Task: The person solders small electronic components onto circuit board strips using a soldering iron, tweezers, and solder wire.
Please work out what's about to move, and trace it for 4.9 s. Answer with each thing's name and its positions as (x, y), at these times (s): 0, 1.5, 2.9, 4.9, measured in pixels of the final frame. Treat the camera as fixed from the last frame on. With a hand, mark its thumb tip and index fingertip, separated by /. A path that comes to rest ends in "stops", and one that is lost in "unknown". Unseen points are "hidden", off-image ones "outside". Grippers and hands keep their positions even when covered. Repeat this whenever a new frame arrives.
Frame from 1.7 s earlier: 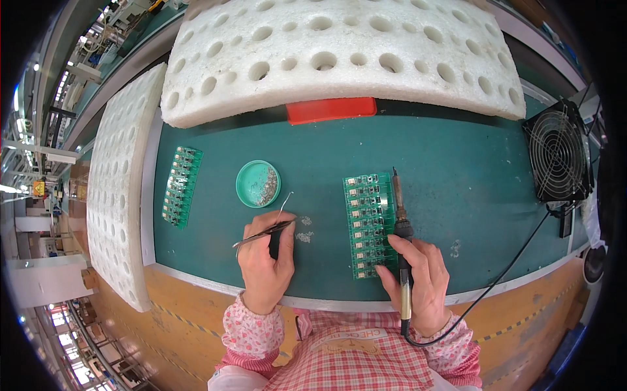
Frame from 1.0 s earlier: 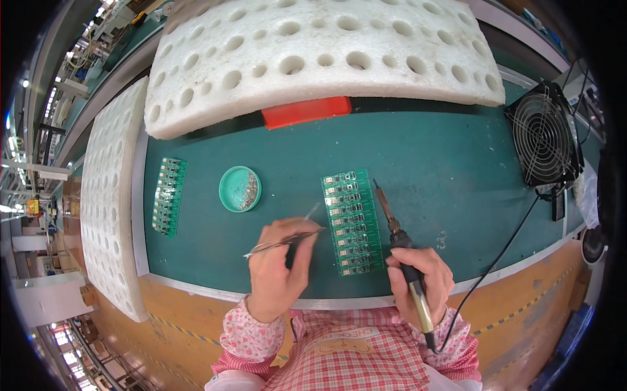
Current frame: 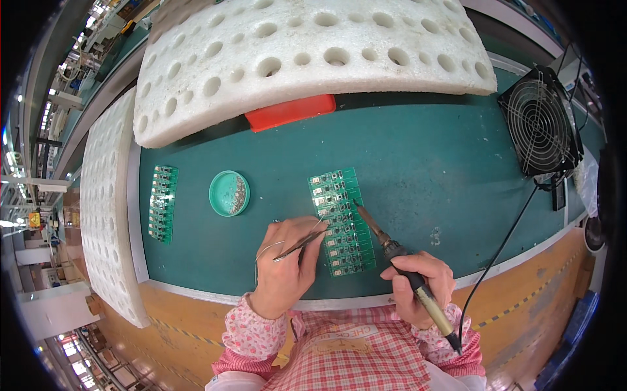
soldering iron: (405, 266) (390, 269) (356, 253) (397, 238)
metal tweezers: (300, 245) (304, 245) (284, 244) (246, 237)
solder wire: (297, 238) (299, 238) (285, 237) (251, 228)
left hand: (317, 236)/(319, 226) (318, 237)/(321, 226) (300, 243)/(303, 235) (267, 231)/(266, 223)
right hand: (388, 276)/(399, 256) (374, 269)/(383, 259) (342, 270)/(345, 238) (372, 260)/(383, 231)

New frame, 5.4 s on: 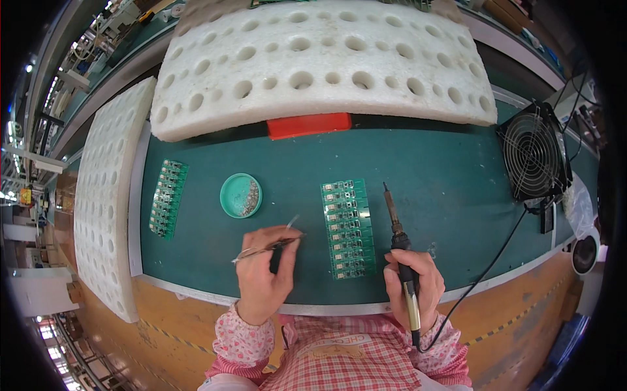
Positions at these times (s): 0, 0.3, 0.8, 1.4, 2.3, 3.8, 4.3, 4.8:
soldering iron: (404, 259) (406, 265) (404, 267) (408, 287) (403, 292) (372, 300) (370, 305) (388, 279)
metal tweezers: (267, 248) (303, 255) (305, 257) stops
solder wire: (274, 239) (303, 248) stops
left hand: (290, 242)/(292, 234) (320, 250)/(326, 242) stops
right hand: (382, 270)/(394, 252) (386, 272)/(398, 258) (383, 275)/(396, 260) (393, 295)/(405, 282) (389, 303)/(399, 284) (348, 297)/(361, 282) (345, 301)/(362, 285) (369, 292)/(375, 271)

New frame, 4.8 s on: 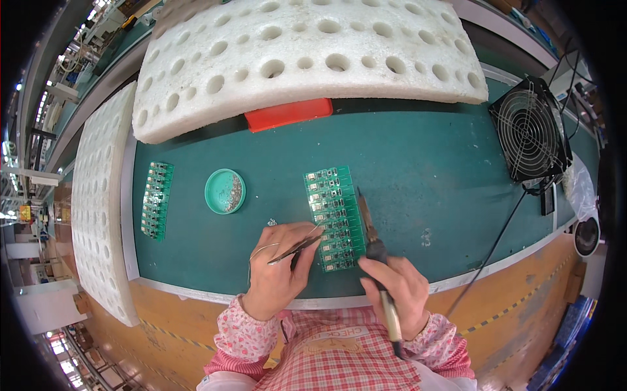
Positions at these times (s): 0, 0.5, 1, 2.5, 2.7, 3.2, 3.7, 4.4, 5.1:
soldering iron: (380, 269) (381, 263) (384, 264) (384, 265) (385, 265) (391, 269) (395, 278) (399, 289) (393, 292)
metal tweezers: (295, 249) (238, 241) (247, 242) (249, 242) (249, 243) (254, 250) (291, 261) stops
solder wire: (293, 241) (247, 228) (251, 237) (251, 237) (252, 237) (258, 242) (293, 253) stops
left hand: (312, 242)/(315, 231) (263, 236)/(263, 228) (267, 235)/(268, 228) (267, 235)/(268, 229) (267, 235)/(268, 229) (275, 239)/(277, 233) (310, 250)/(315, 241) stops
right hand: (362, 283)/(364, 261) (364, 276)/(364, 260) (367, 278)/(368, 262) (367, 280)/(369, 263) (367, 280)/(369, 264) (371, 284)/(377, 266) (374, 288)/(385, 274) (381, 299)/(394, 282) (382, 307)/(393, 287)

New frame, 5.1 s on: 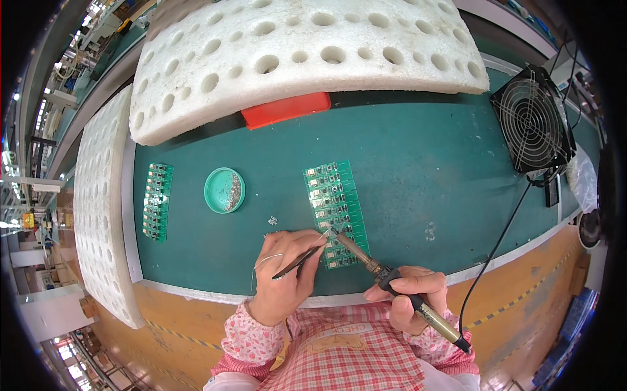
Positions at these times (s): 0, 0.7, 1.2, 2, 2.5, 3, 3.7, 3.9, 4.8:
soldering iron: (398, 288) (389, 285) (391, 291) (387, 227) (398, 228) (398, 230) (409, 258) (413, 265) (412, 270)
metal tweezers: (298, 261) (300, 261) (303, 259) (244, 236) (252, 235) (254, 237) (281, 247) (302, 245) (308, 249)
solder wire: (297, 251) (298, 251) (300, 250) (247, 229) (253, 228) (256, 231) (287, 240) (302, 240) (306, 242)
green circuit board strip: (337, 214) (337, 214) (337, 214) (347, 200) stops
left hand: (315, 250)/(320, 238) (315, 249)/(322, 238) (317, 249)/(323, 238) (264, 233)/(264, 224) (272, 230)/(271, 224) (273, 231)/(273, 224) (302, 239)/(304, 230) (320, 241)/(324, 231) (323, 241)/(328, 232)
right hand: (387, 305)/(398, 284) (372, 284)/(380, 274) (370, 293)/(379, 282) (366, 248)/(371, 215) (374, 246)/(384, 218) (375, 247)/(384, 221) (388, 265)/(400, 250) (394, 269)/(405, 257) (389, 275)/(404, 262)

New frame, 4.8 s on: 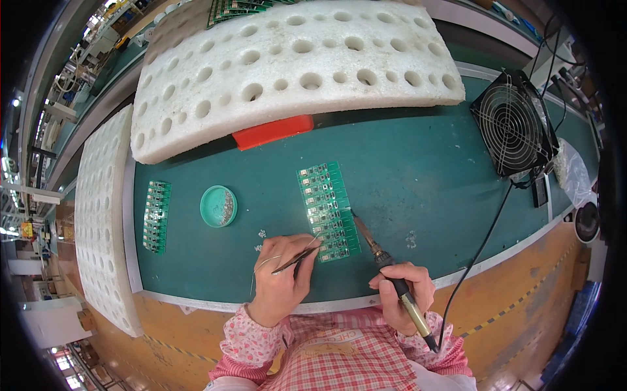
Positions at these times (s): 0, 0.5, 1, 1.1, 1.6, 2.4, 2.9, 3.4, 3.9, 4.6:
soldering iron: (394, 276) (391, 284) (388, 284) (388, 284) (384, 285) (379, 289) (387, 288) (388, 283) stops
metal tweezers: (296, 259) (298, 259) (298, 259) (298, 259) (299, 258) (299, 258) (299, 258) (297, 260) (235, 256) (241, 252)
solder wire: (294, 253) (295, 253) (295, 253) (295, 253) (295, 253) (294, 252) (294, 252) (293, 253) (240, 249) (242, 247)
left hand: (310, 252)/(313, 243) (311, 252)/(315, 242) (312, 252)/(314, 242) (312, 252)/(315, 242) (311, 253)/(315, 242) (313, 251)/(316, 242) (313, 252)/(316, 242) (310, 255)/(313, 243) (257, 250)/(255, 242) (259, 246)/(259, 240)
right hand: (373, 281)/(386, 268) (380, 293)/(389, 276) (376, 296)/(384, 276) (376, 296)/(383, 276) (365, 282)/(373, 273) (357, 290)/(367, 278) (366, 289)/(376, 278) (370, 285)/(379, 273) (376, 285)/(386, 274) (381, 286)/(389, 275)

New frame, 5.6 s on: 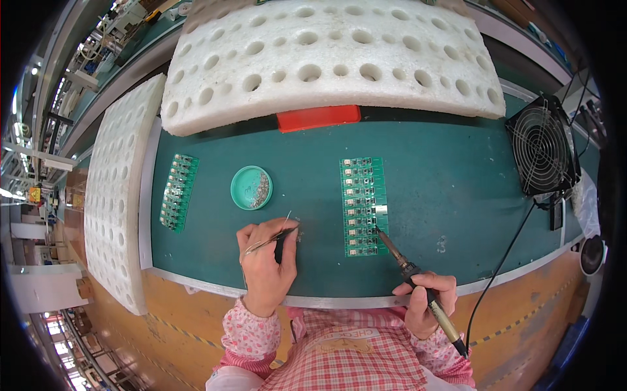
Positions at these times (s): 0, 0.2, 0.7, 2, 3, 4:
metal tweezers: (271, 239) (276, 244) (319, 260) (322, 264) stops
solder wire: (273, 234) (279, 238) (318, 253) stops
left hand: (290, 233)/(292, 227) (295, 238)/(299, 231) (335, 254)/(343, 245) stops

